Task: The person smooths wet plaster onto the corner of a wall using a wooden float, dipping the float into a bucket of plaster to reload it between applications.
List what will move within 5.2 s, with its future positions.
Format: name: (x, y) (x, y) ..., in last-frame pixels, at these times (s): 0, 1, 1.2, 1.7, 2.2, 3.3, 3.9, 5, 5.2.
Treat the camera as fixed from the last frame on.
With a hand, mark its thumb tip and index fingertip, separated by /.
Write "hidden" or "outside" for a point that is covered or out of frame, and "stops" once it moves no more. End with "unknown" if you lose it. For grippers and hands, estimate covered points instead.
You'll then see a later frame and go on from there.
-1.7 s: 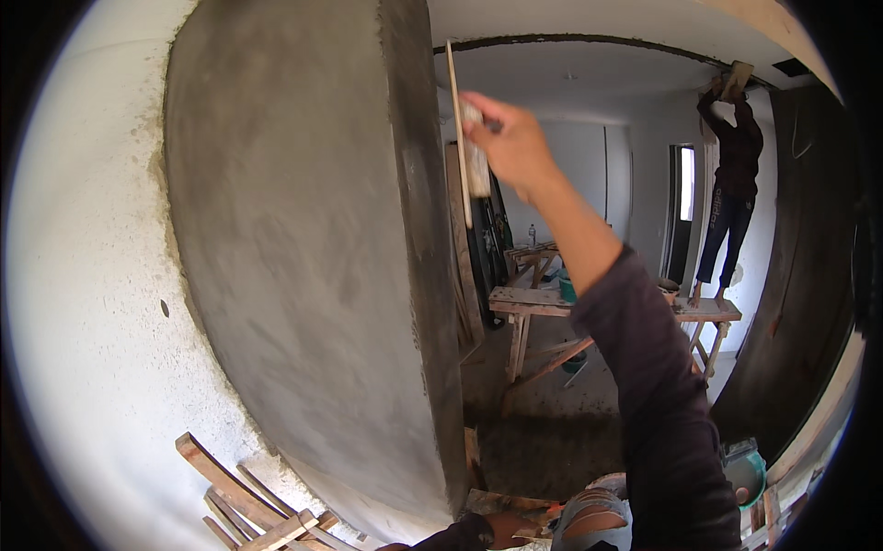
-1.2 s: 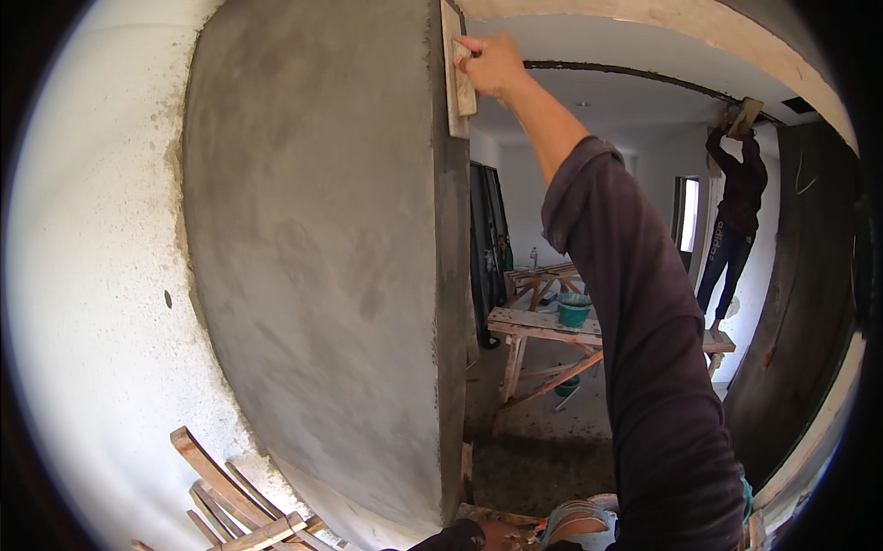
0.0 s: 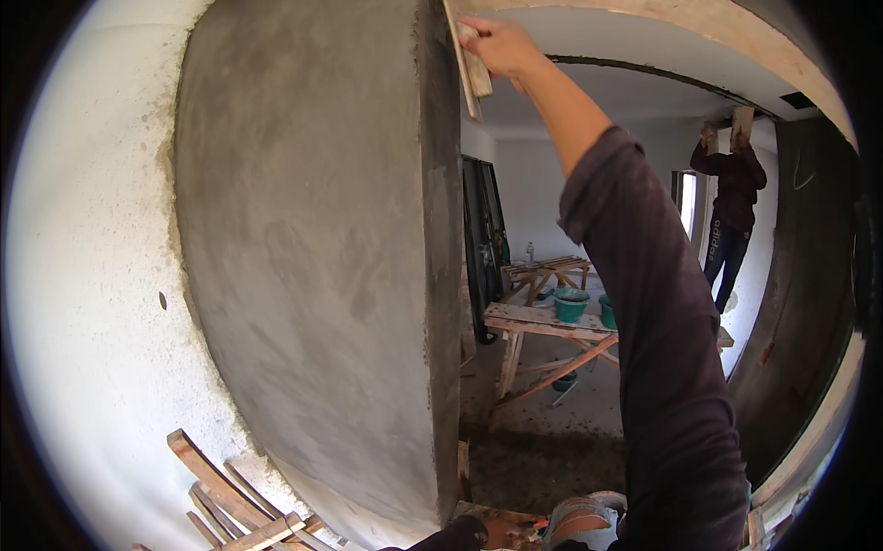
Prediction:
wooden plastering float: (466, 58) (646, 521) (621, 543) (622, 545) (623, 547) (523, 210) (449, 57) (479, 85) (476, 43)
right hand: (462, 46)/(457, 29) (645, 512)/(638, 510) (618, 534)/(613, 535) (617, 537)/(618, 539) (616, 539)/(614, 542) (531, 221)/(532, 178) (456, 71)/(450, 46) (499, 84)/(480, 79) (484, 47)/(467, 37)

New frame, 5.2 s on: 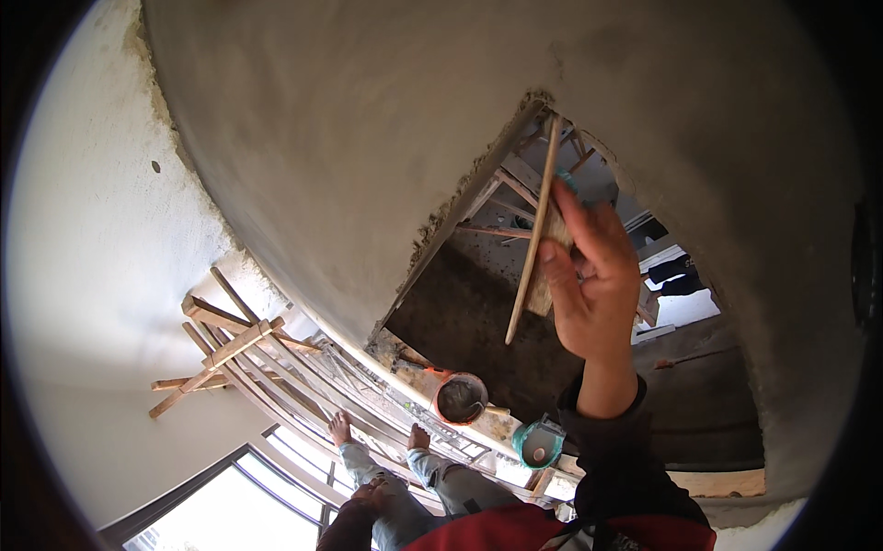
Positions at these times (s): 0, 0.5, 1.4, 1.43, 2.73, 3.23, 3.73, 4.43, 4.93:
wooden plastering float: (537, 231) (499, 260) (495, 248) (501, 246) (493, 252) (462, 300) (440, 268) (440, 305) (447, 268)
left hand: (349, 431)/(340, 425) (368, 493)/(361, 492) (344, 482)/(342, 487) (343, 483)/(341, 486) (335, 483)/(333, 483) (316, 465)/(314, 457) (324, 418)/(321, 416) (296, 291)/(288, 287) (303, 267)/(293, 257)
right hand: (539, 247)/(546, 190) (505, 308)/(514, 245) (510, 297)/(518, 238) (507, 294)/(516, 233) (499, 293)/(508, 241) (467, 334)/(468, 297) (448, 302)/(445, 273) (454, 311)/(449, 284) (456, 277)/(456, 253)

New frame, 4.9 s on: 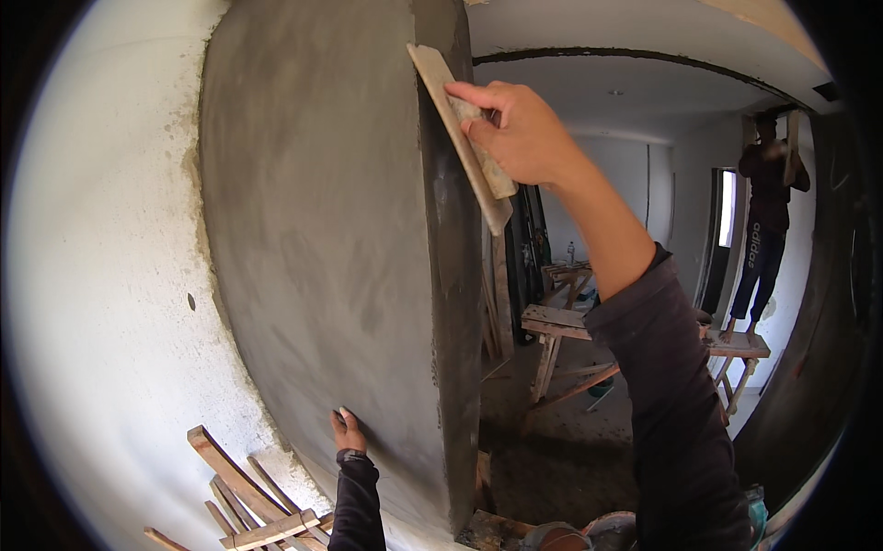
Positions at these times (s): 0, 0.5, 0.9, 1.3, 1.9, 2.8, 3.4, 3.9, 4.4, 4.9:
wooden plastering float: (464, 138) (468, 91) (489, 203) (482, 247) (469, 304) (462, 303) (471, 382) (465, 389) (452, 373) (452, 344)
right hand: (476, 136)/(457, 101) (468, 84)/(455, 58) (489, 196)/(472, 158) (491, 238)/(473, 202) (482, 309)/(466, 267) (477, 312)/(467, 272) (479, 398)/(471, 369) (473, 406)/(467, 378) (466, 398)/(460, 369) (469, 364)/(471, 340)

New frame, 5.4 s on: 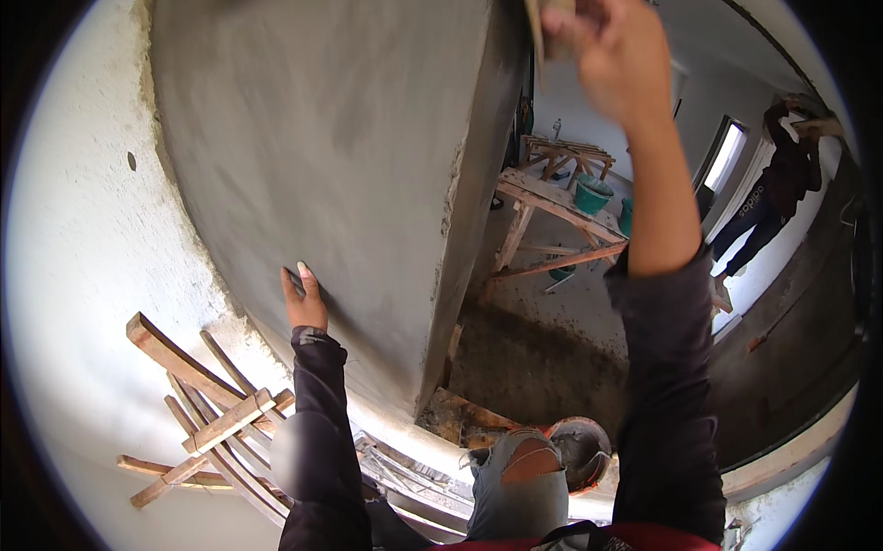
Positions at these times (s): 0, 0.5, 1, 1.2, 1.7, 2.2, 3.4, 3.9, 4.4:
wooden plastering float: (546, 25) (447, 351) (445, 325) (468, 199) hidden (558, 42) outside hidden outside
right hand: (550, 18)/outside (465, 346)/(463, 332) (451, 330)/(459, 311) (478, 229)/(497, 200) unknown

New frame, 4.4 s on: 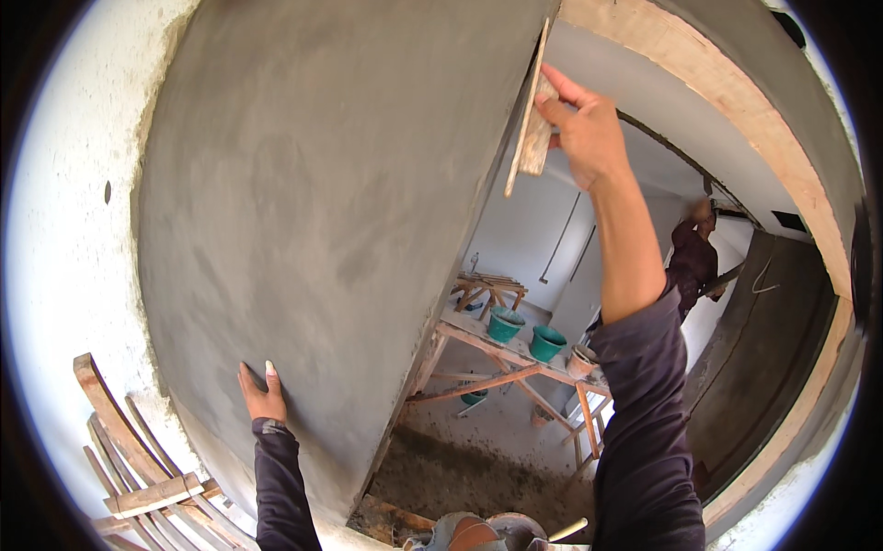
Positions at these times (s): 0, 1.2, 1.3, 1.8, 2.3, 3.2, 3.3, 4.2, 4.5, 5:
wooden plastering float: (531, 113) (551, 63) (540, 66) (545, 77) (536, 148) (412, 409) (425, 396) (389, 429) (404, 420) (394, 435)
right hand: (535, 95)/(537, 71) (560, 53)/(560, 34) (550, 51)/(551, 32) (556, 67)/(558, 47) (539, 129)/(543, 102) (414, 410)/(417, 387) (424, 405)/(429, 382) (395, 448)/(395, 431) (404, 433)/(410, 415) (394, 449)/(398, 434)

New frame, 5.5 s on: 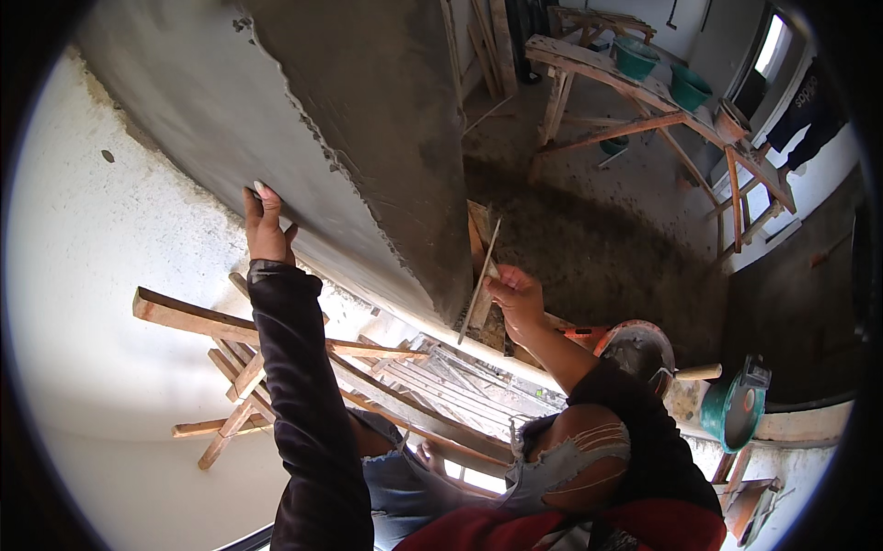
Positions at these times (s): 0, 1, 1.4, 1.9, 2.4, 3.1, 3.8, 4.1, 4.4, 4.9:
wooden plastering float: (480, 281) (485, 263) (457, 275) (467, 300) (445, 187) (481, 313) (510, 246) (729, 301) (762, 417) (745, 415)
left hand: (261, 183)/(250, 184) (278, 172)/(259, 186) (266, 176)/(254, 191) (270, 174)/(257, 185) (276, 178)/(258, 190) (266, 179)/(254, 187) (251, 182)/(262, 176) (227, 203)/(234, 196) (263, 230)/(260, 227) (285, 308)/(283, 304)
right hand: (486, 281)/(486, 268) (500, 257)/(492, 247) (463, 268)/(459, 265) (472, 296)/(466, 291) (470, 147)/(455, 146) (484, 315)/(479, 303) (525, 252)/(512, 231) (742, 303)/(745, 280) (773, 408)/(769, 406) (750, 409)/(754, 413)

